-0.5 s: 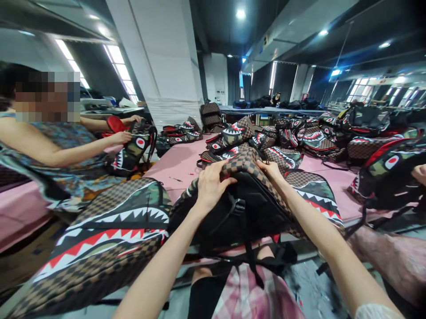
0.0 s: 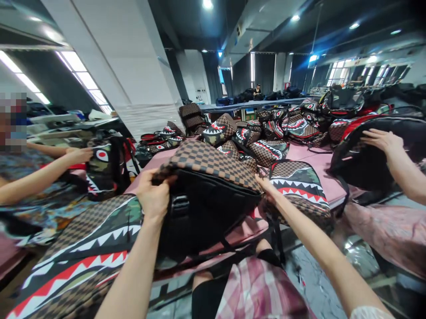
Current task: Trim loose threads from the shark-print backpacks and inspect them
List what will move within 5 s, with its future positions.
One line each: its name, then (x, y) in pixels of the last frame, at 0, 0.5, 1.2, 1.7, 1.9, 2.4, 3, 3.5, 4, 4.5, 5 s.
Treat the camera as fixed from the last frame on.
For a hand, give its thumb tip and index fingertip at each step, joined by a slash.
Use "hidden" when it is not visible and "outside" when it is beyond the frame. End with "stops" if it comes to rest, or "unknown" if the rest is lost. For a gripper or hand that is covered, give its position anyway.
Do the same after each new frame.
checkered shark-print backpack: (206, 199) (201, 205) (224, 232) (219, 250) (220, 248) (221, 246) (221, 251) (222, 249) (222, 247) (224, 247) (225, 247)
small dark thread snips: (254, 167) (268, 174) (269, 242) (264, 247) (248, 235) (262, 233) (252, 256) (257, 233) (244, 218) stops
left hand: (173, 173)/(165, 169) (157, 228)/(149, 217) (203, 286)/(193, 277) outside (198, 316)/(188, 299) (247, 243)/(238, 236) (243, 241)/(239, 239) (239, 241)/(238, 235) (242, 238)/(240, 230) (236, 215)/(237, 218) (231, 214)/(232, 216)
right hand: (254, 170)/(255, 177) (260, 169)/(252, 173) (265, 241)/(263, 238) (261, 248)/(255, 244) (249, 235)/(241, 233) (254, 233)/(252, 238) (253, 255)/(246, 258) (253, 236)/(249, 231) (238, 220)/(240, 221) stops

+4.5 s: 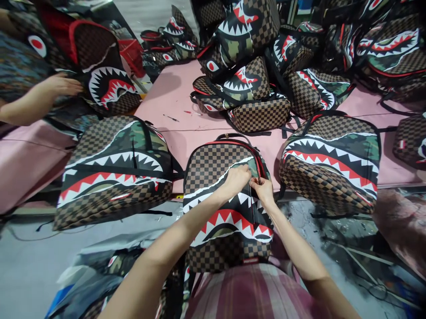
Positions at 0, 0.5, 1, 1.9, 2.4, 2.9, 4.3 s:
left hand: (247, 176)/(247, 179) (241, 172)/(242, 173) (252, 193)/(247, 188) (247, 194)/(248, 196) stops
right hand: (250, 181)/(250, 181) (250, 182)/(250, 180) (255, 182)/(259, 171) (256, 177)/(257, 177) (256, 177)/(257, 178) (257, 179)/(257, 178) (258, 183)/(258, 183)

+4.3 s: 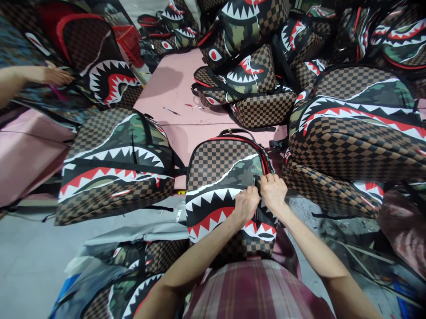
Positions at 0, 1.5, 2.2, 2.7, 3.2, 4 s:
checkered shark-print backpack: (230, 197) hidden (224, 200) (223, 198) (223, 191) hidden

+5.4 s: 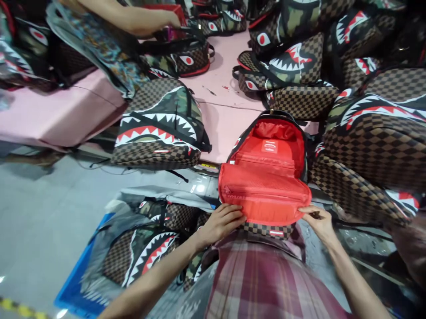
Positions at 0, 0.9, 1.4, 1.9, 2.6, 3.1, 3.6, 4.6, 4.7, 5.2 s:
checkered shark-print backpack: (265, 177) (261, 177) (259, 184) (256, 182) (256, 183) (255, 182) (259, 184) (261, 187) (262, 184) (261, 176)
small dark thread snips: (315, 214) hidden hidden hidden hidden hidden hidden hidden hidden (327, 192)
left hand: (235, 223)/(245, 219) (258, 179)/(255, 183) (252, 197)/(254, 189) (285, 187)/(282, 186) (284, 189)/(279, 190) (280, 194)/(281, 190) (251, 163)/(253, 163) (242, 169)/(245, 157) (242, 169)/(245, 157) (232, 152)/(234, 150)
right hand: (297, 212)/(296, 210) (288, 162)/(283, 160) (291, 200)/(285, 192) (292, 208)/(285, 195) (290, 215)/(285, 200) (292, 211)/(285, 203) (270, 161)/(270, 160) (280, 131)/(279, 128) (281, 125)/(278, 123) (318, 184)/(313, 183)

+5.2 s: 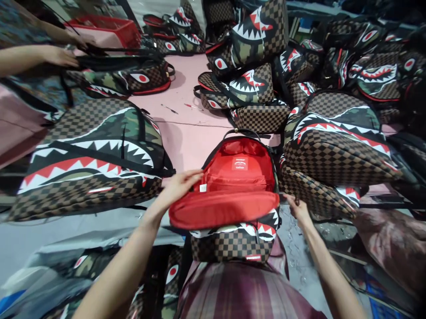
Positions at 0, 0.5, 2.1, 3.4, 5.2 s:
checkered shark-print backpack: (233, 197) (234, 210) (235, 211) (232, 203) (220, 237)
small dark thread snips: (295, 201) (294, 200) (289, 193) hidden hidden
right hand: (286, 195)/(283, 194) (283, 197)/(282, 193) (280, 191)/(281, 192) (252, 238)/(246, 231) (284, 212)/(279, 211)

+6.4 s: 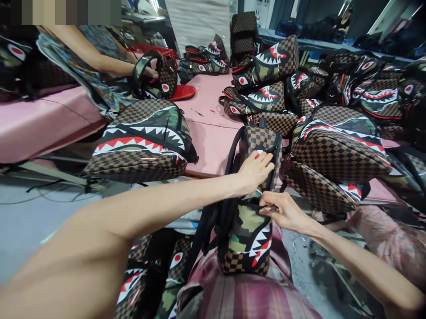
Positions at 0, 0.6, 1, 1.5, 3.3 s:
checkered shark-print backpack: (252, 199) (251, 194) (249, 188) (251, 179) (243, 189)
small dark thread snips: (273, 209) (277, 226) (260, 253) (278, 242) (278, 215)
left hand: (261, 179)/(270, 168) (247, 234)/(246, 219) (230, 231)/(241, 235) (246, 224)/(249, 227) unknown
right hand: (261, 209)/(263, 213) (268, 218)/(261, 221) (257, 234)/(251, 235) (269, 229)/(259, 225) (267, 209)/(270, 189)

